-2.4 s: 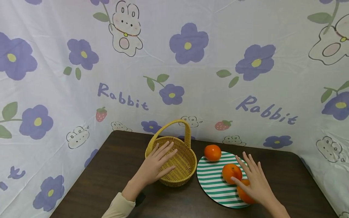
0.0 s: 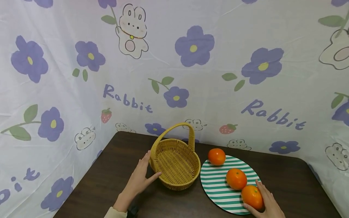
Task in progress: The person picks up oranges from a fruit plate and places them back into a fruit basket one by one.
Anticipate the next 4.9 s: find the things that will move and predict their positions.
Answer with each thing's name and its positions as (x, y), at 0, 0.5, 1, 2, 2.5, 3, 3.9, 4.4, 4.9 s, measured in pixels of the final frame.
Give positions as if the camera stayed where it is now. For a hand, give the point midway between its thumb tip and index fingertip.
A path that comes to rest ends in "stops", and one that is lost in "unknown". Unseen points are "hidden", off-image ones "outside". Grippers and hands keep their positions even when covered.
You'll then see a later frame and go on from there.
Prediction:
orange: (252, 197) (252, 197) (253, 197) (256, 192) (249, 186) (242, 180) (228, 176) (219, 170) (213, 169)
right hand: (246, 183) (247, 186) (248, 187) (249, 181) (243, 175) (237, 171) (225, 167) (217, 163) (211, 162)

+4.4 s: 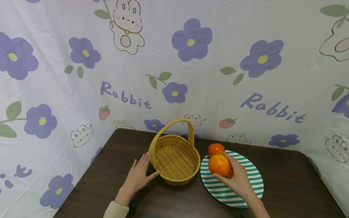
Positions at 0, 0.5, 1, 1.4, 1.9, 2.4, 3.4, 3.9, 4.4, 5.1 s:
orange: (219, 165) (213, 165) (210, 160) (208, 159) (204, 159) (200, 158) (193, 156) (189, 155) (186, 154) (184, 153)
right hand: (217, 158) (211, 157) (208, 154) (206, 152) (202, 152) (198, 151) (193, 149) (189, 149) (186, 148) (184, 147)

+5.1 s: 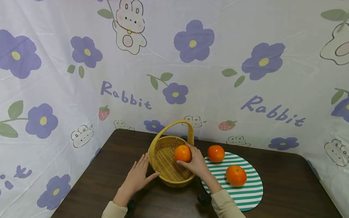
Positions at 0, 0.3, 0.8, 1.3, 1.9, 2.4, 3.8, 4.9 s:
right hand: (184, 148) (182, 148) (180, 148) (180, 147) (180, 147) (182, 145) (189, 148) (199, 152)

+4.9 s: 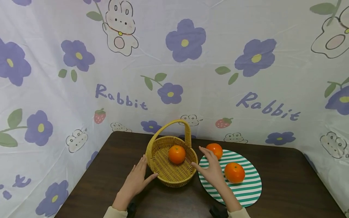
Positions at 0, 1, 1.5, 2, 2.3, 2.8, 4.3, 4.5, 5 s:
orange: (234, 173) (234, 173) (234, 173) (234, 173) (234, 173) (234, 173) (231, 170) (229, 169) (220, 164)
right hand: (196, 150) (208, 154) (214, 156) (221, 160) (226, 162) (232, 164) (228, 160) (226, 159) (218, 156)

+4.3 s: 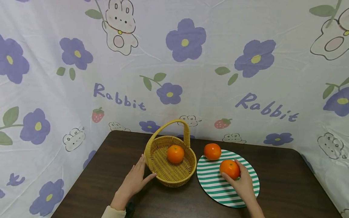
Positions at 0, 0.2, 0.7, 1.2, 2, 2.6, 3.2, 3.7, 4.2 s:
orange: (230, 170) (228, 169) (219, 164) (208, 161) (197, 160) (188, 161) (180, 163) (173, 165) (168, 166)
right hand: (227, 160) (225, 159) (217, 156) (206, 154) (195, 152) (186, 153) (180, 156) (173, 158) (169, 158)

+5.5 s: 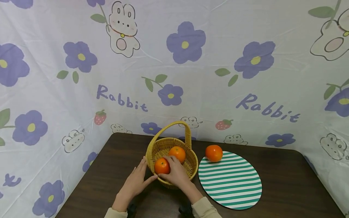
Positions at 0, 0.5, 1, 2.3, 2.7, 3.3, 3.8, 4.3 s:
right hand: (165, 160) (164, 158) (164, 158) (168, 159) (171, 159) (179, 158) (185, 157) (191, 157)

